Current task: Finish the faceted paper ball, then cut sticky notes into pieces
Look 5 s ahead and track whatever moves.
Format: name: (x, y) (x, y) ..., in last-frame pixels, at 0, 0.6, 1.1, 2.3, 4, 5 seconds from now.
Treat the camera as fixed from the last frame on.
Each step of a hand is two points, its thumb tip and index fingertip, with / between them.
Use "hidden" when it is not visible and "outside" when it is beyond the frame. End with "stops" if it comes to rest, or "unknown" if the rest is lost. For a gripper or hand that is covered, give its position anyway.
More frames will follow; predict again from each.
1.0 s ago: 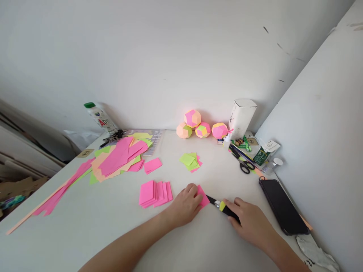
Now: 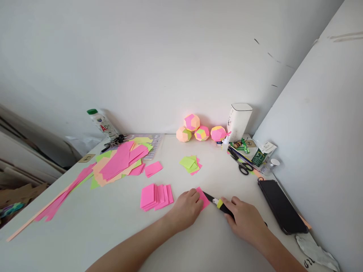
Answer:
black and yellow utility knife: (221, 205) (217, 200) (223, 207) (233, 218) (229, 220) (228, 218)
left hand: (198, 204)/(196, 210) (196, 205)/(196, 212) (203, 209)/(199, 204) (199, 202)/(204, 202) (199, 210)/(196, 213) (196, 212)/(197, 213)
right hand: (229, 212)/(221, 198) (223, 208)/(218, 195) (231, 215)/(221, 200) (249, 224)/(230, 212) (245, 229)/(227, 214) (244, 227)/(226, 212)

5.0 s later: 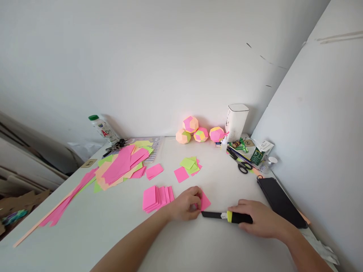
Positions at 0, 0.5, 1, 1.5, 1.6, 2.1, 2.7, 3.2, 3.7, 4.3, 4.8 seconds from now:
left hand: (197, 212)/(199, 213) (197, 210)/(196, 210) (200, 208)/(204, 208) (202, 208)/(206, 204) (201, 208)/(207, 202) (201, 211)/(208, 201) (203, 211)/(206, 202) (201, 203)/(199, 207) (202, 208)/(198, 209) stops
right hand: (244, 225)/(226, 210) (245, 220)/(228, 206) (247, 220)/(230, 206) (246, 221)/(229, 206) (246, 222)/(229, 207) (242, 227)/(228, 209) (240, 228)/(228, 212) (242, 233)/(228, 216) (241, 231)/(228, 212) (243, 228)/(229, 211) (240, 226)/(228, 210)

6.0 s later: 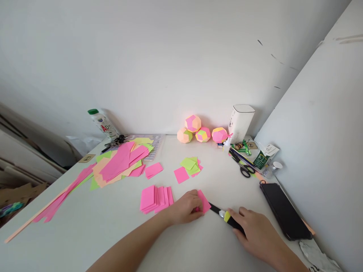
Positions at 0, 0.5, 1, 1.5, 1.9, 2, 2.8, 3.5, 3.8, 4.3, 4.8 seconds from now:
black and yellow utility knife: (227, 217) (222, 211) (221, 209) (217, 204) (215, 201) (214, 201) (222, 210) (233, 219) (234, 221) (232, 207) (231, 205)
left hand: (201, 212)/(195, 213) (202, 213)/(196, 213) (202, 212)/(196, 213) (202, 213)/(195, 213) (201, 212)/(195, 214) (201, 212)/(195, 213) (184, 178)/(186, 180) (198, 204)/(199, 208) (197, 204)/(202, 205) (196, 208)/(203, 204) (199, 203)/(201, 202)
right hand: (238, 226)/(227, 210) (233, 223)/(223, 207) (230, 218)/(221, 202) (225, 213)/(218, 198) (221, 210)/(215, 196) (221, 211)/(215, 196) (232, 219)/(222, 203) (249, 229)/(231, 215) (249, 230)/(231, 216) (242, 215)/(231, 201) (242, 213)/(231, 199)

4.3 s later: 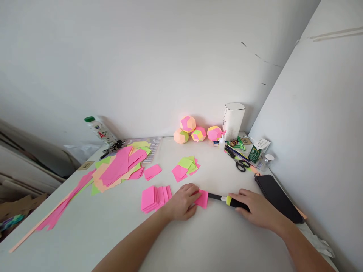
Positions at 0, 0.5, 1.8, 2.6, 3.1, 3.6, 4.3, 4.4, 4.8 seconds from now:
black and yellow utility knife: (229, 200) (228, 199) (228, 210) (227, 208) (221, 211) (223, 210) (220, 208) stops
left hand: (195, 204)/(202, 199) (198, 198)/(200, 198) (194, 195)/(199, 194) (193, 195)/(199, 196) (194, 195)/(198, 197) (194, 195)/(197, 197) (194, 194)/(194, 201) stops
right hand: (239, 206)/(228, 195) (238, 205)/(228, 193) (241, 216)/(226, 205) (239, 217)/(224, 203) (232, 220)/(220, 204) (234, 218)/(223, 206) (230, 216)/(220, 204) stops

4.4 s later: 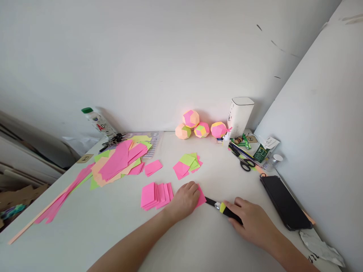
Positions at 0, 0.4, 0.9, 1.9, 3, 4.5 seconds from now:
black and yellow utility knife: (223, 208) (225, 207) (220, 203) (230, 198) (225, 199) (226, 201)
folded pink paper: (201, 197) (201, 197) (200, 197) (201, 196) (194, 195) (176, 164)
left hand: (196, 193)/(196, 200) (196, 193)/(195, 200) (195, 192)/(195, 201) (196, 192)/(195, 200) (198, 207)/(197, 197) (153, 201)/(159, 180)
right hand: (233, 217)/(223, 203) (235, 215)/(225, 202) (230, 212)/(221, 199) (242, 203)/(229, 194) (234, 204)/(223, 195) (235, 204)/(224, 196)

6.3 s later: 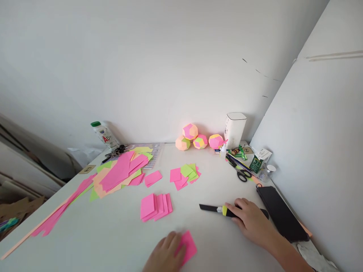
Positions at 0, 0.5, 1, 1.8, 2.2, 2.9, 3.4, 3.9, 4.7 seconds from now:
folded pink paper rectangle: (187, 246) (195, 232) (195, 202) (195, 207) (194, 206) (195, 206) (197, 205) stops
left hand: (174, 260)/(184, 250) (194, 246)/(203, 230) (189, 211)/(197, 207) (196, 213)/(201, 201) (196, 209)/(200, 201) (196, 210)/(199, 202) (193, 205)/(194, 209) (197, 210)/(198, 206) (194, 207)/(197, 209)
right hand: (236, 216)/(224, 205) (238, 213)/(228, 202) (239, 214)/(228, 204) (238, 217)/(226, 208) (237, 216)/(225, 207) (237, 216)/(225, 207) (237, 219)/(225, 210) (236, 218)/(225, 209) (236, 224)/(226, 212)

